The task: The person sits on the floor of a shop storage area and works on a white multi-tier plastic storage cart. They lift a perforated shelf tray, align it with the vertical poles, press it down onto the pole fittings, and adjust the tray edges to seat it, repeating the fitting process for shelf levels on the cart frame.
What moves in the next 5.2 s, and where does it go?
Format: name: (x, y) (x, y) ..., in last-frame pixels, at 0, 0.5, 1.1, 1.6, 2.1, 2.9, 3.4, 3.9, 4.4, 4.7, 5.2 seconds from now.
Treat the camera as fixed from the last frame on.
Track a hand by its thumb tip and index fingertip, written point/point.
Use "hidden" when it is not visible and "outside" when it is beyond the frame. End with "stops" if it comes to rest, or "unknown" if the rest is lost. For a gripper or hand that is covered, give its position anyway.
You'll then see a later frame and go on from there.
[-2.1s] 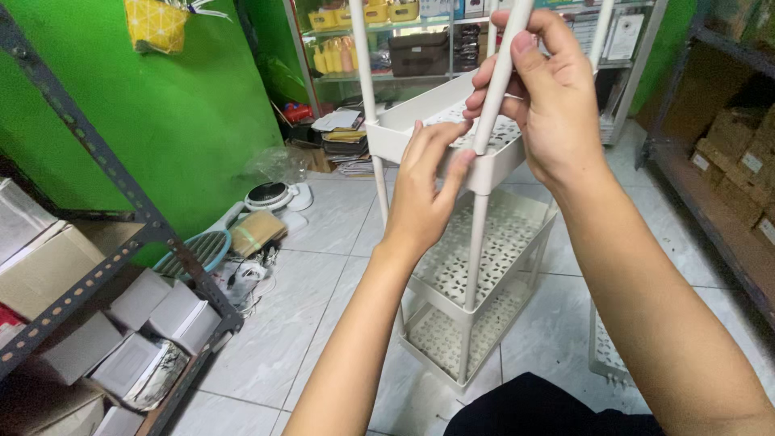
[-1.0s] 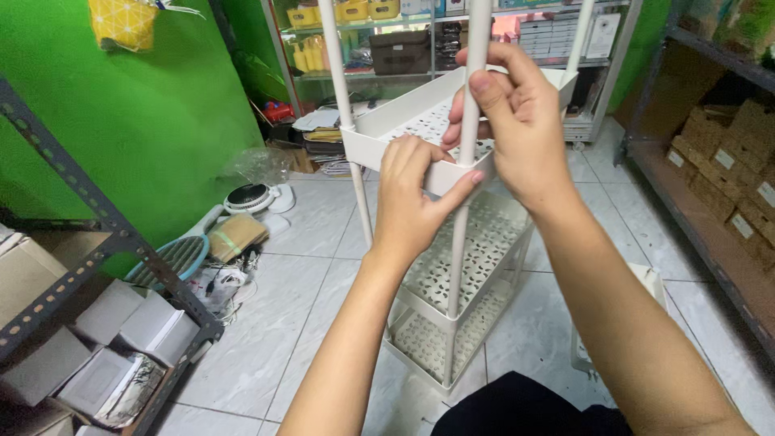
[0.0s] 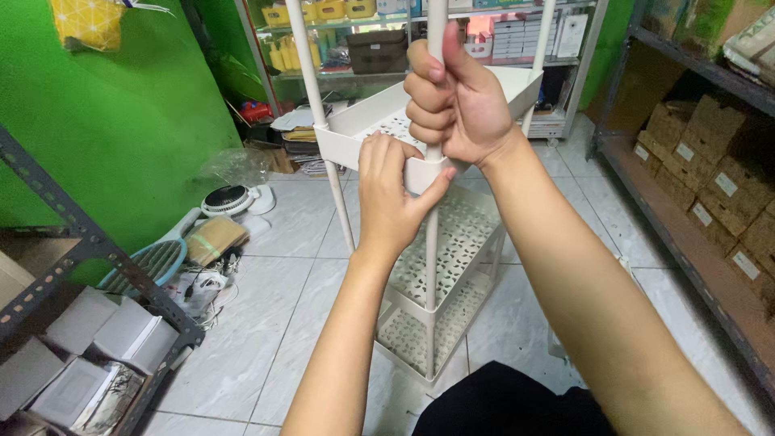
white plastic pole: (436, 65) (434, 65) (431, 77) (433, 72) (427, 69) (434, 59) (433, 61) (434, 64) (421, 58) (384, 78) (384, 78)
left hand: (452, 171)/(415, 165) (451, 173)/(413, 165) (450, 174)/(413, 165) (452, 175)/(414, 163) (447, 172)/(410, 160) (451, 177)/(415, 165) (449, 174)/(413, 163) (450, 177)/(415, 165) (438, 174)/(404, 162) (411, 177)/(380, 165) (411, 192)/(382, 147)
right hand: (457, 21)/(443, 83) (433, 2)/(423, 39) (441, 14)/(429, 54) (454, 20)/(439, 77) (448, 16)/(412, 53) outside/(448, 50) (446, 3)/(424, 46) outside/(448, 58) (419, 71)/(403, 70) (425, 168)/(428, 152) (416, 171)/(422, 141)

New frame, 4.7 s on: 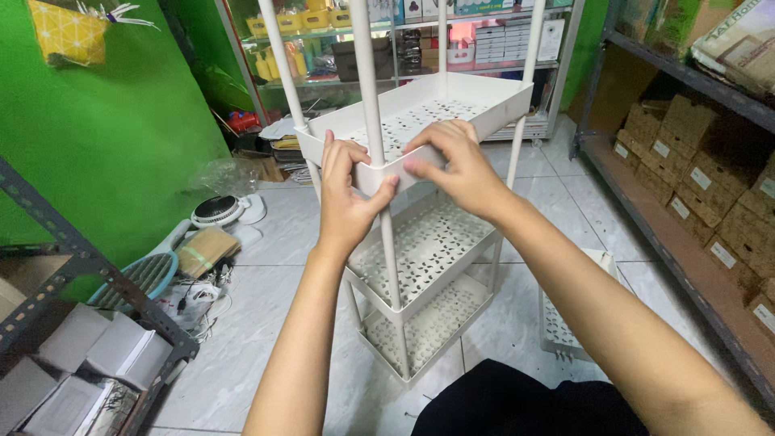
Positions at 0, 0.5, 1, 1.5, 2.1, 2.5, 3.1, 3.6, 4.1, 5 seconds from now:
white perforated shelf tray: (572, 309) (572, 309) (572, 309) (572, 309) (572, 309) (639, 244) (663, 224) (709, 166) (728, 134) outside
left hand: (396, 178)/(366, 168) (397, 193)/(366, 151) (504, 237)/(492, 191) (571, 284)/(563, 245) (565, 320)/(566, 289) (544, 330)/(561, 308) (551, 306)/(576, 291) (618, 264)/(618, 256) (662, 243)/(641, 232) (707, 115)/(688, 88)
right hand: (409, 169)/(412, 154) (401, 173)/(405, 143) (502, 188)/(524, 154) (604, 255)/(623, 238) (607, 317)/(617, 297) (609, 342)/(603, 316) (626, 318)/(607, 298) (693, 254)/(670, 243) (749, 202)/(722, 210) (735, 123)/(763, 112)

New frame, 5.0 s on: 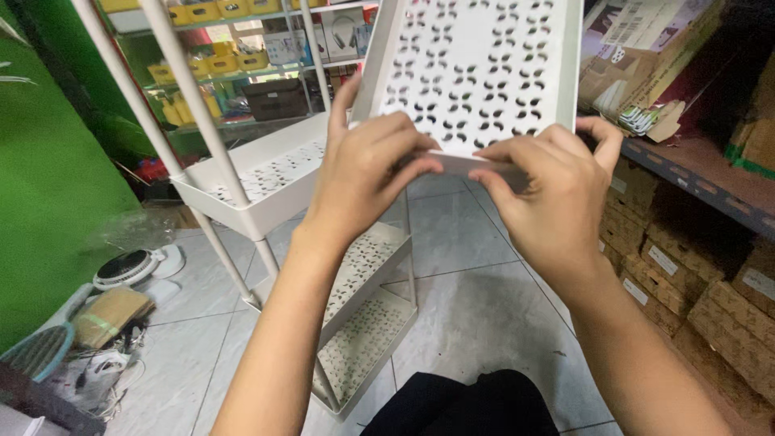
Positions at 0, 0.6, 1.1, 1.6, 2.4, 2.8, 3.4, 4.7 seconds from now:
white multi-tier storage cart: (333, 248) (333, 248) (333, 248) (333, 248) (333, 248) (333, 248) (323, 237) (317, 236)
white plastic pole: (200, 111) (200, 111) (200, 111) (200, 111) (200, 111) (200, 111) (178, 100) (155, 103)
white perforated shelf tray: (475, 48) outside outside outside outside outside outside outside
left hand: (444, 167)/(429, 148) (353, 119)/(340, 92) (193, 47)/(149, 5) (162, 22)/outside outside outside outside outside
right hand: (474, 169)/(486, 160) (367, 117)/(372, 105) (308, 68)/outside (230, 39)/outside outside outside (167, 46)/outside (144, 34)/outside

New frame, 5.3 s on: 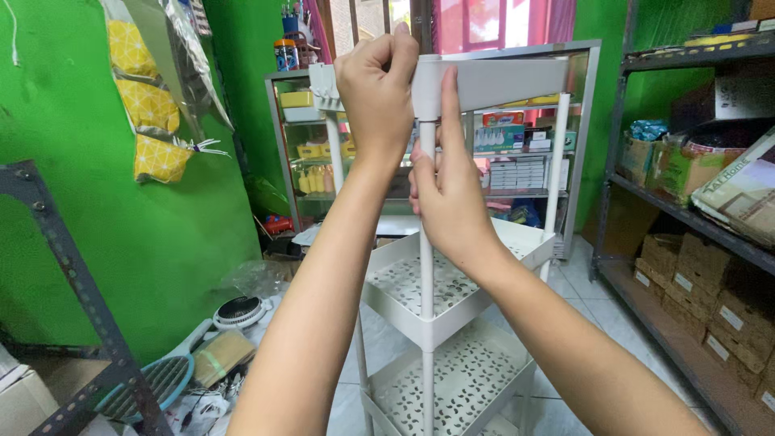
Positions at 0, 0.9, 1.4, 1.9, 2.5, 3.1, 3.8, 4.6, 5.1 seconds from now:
white multi-tier storage cart: (451, 337) (460, 335) (451, 333) (448, 334) (452, 334) (451, 332) (454, 324) (458, 315) (472, 314)
white plastic pole: (426, 220) (435, 221) (427, 222) (424, 222) (433, 221) (499, 220) (523, 213) (561, 182) (561, 182)
white perforated shelf tray: (446, 85) (485, 80) (451, 82) (446, 88) (451, 85) (439, 83) (463, 81) (463, 73) (501, 68)
left hand: (407, 27)/(396, 70) (406, 28)/(405, 72) (411, 40)/(393, 63) (404, 36)/(395, 72) (418, 30)/(408, 65) (493, 31)/(478, 56) (432, 76)/(428, 53) (442, 83)/(420, 36) (490, 77)/(467, 25)
right hand: (416, 159)/(457, 80) (417, 142)/(462, 73) (415, 153)/(454, 78) (408, 151)/(455, 58) (420, 143)/(451, 48) (496, 132)/(521, 44) (522, 112)/(560, 46) (512, 108)/(480, 54) (548, 103)/(525, 45)

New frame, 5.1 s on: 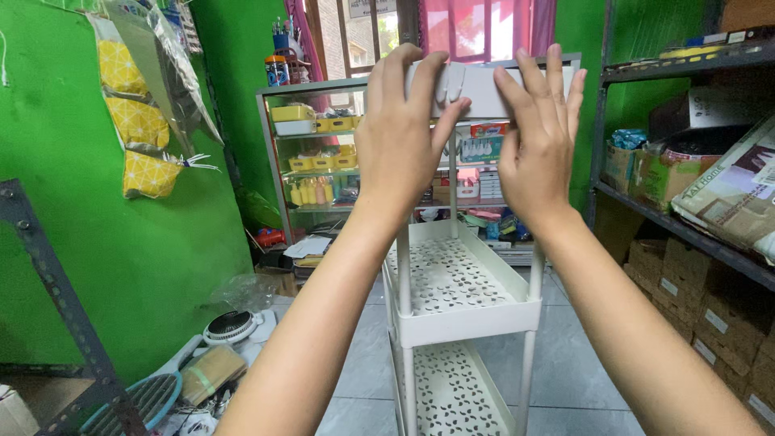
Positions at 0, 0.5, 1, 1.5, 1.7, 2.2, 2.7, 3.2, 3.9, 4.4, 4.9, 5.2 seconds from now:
white multi-tier storage cart: (455, 329) (460, 330) (448, 333) (445, 332) (444, 334) (442, 328) (439, 325) (438, 327) (431, 328) (414, 330) (415, 326) (408, 325)
white perforated shelf tray: (475, 91) (473, 90) (447, 93) (438, 89) (435, 91) (434, 92) (429, 89) (428, 97) (424, 101) (390, 106) (400, 103) (388, 105)
left hand: (464, 100)/(439, 53) (411, 90)/(407, 46) (441, 84)/(437, 48) (434, 72)/(438, 53) (428, 73)/(433, 54) (426, 79)/(431, 60) (413, 75)/(418, 58) (414, 85)/(417, 68) (431, 89)/(415, 80) (486, 88)/(456, 79) (420, 97)/(409, 79) (410, 101)/(409, 77)
right hand: (522, 123)/(496, 70) (468, 121)/(458, 65) (484, 121)/(484, 73) (418, 159)/(467, 86) (418, 156)/(476, 72) (417, 157)/(452, 74) (446, 91)/(436, 48) (448, 100)/(435, 61) (441, 139)/(464, 63) (489, 130)/(516, 50) (511, 122)/(540, 50) (505, 119)/(537, 45)

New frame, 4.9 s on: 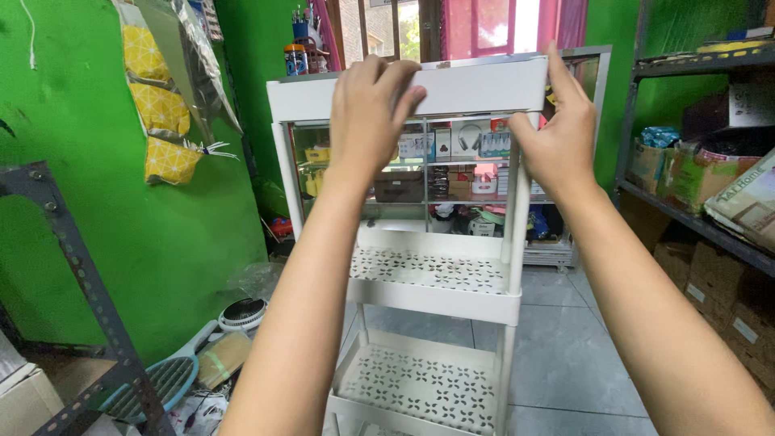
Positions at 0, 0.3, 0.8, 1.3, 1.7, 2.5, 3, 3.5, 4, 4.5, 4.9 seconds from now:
white perforated shelf tray: (406, 92) (393, 94) (386, 96) (415, 85) (407, 82) (415, 85) (420, 88) stops
left hand: (425, 86)/(414, 67) (415, 90)/(414, 65) (410, 89)/(400, 70) (326, 87)/(331, 60) (296, 83)/(284, 60) (362, 72)/(353, 56) (340, 81)/(340, 62) (402, 78)/(389, 62) (403, 81)/(392, 65) (406, 88)/(392, 64) (408, 92)/(394, 67)
right hand: (518, 112)/(551, 38) (512, 110)/(546, 33) (449, 113)/(426, 68) (482, 102)/(458, 59) (404, 117)/(387, 54) (389, 121)/(385, 59) (397, 116)/(373, 57) (420, 136)/(440, 97) (397, 142)/(424, 144) (391, 159)/(434, 60) (397, 154)/(430, 69)

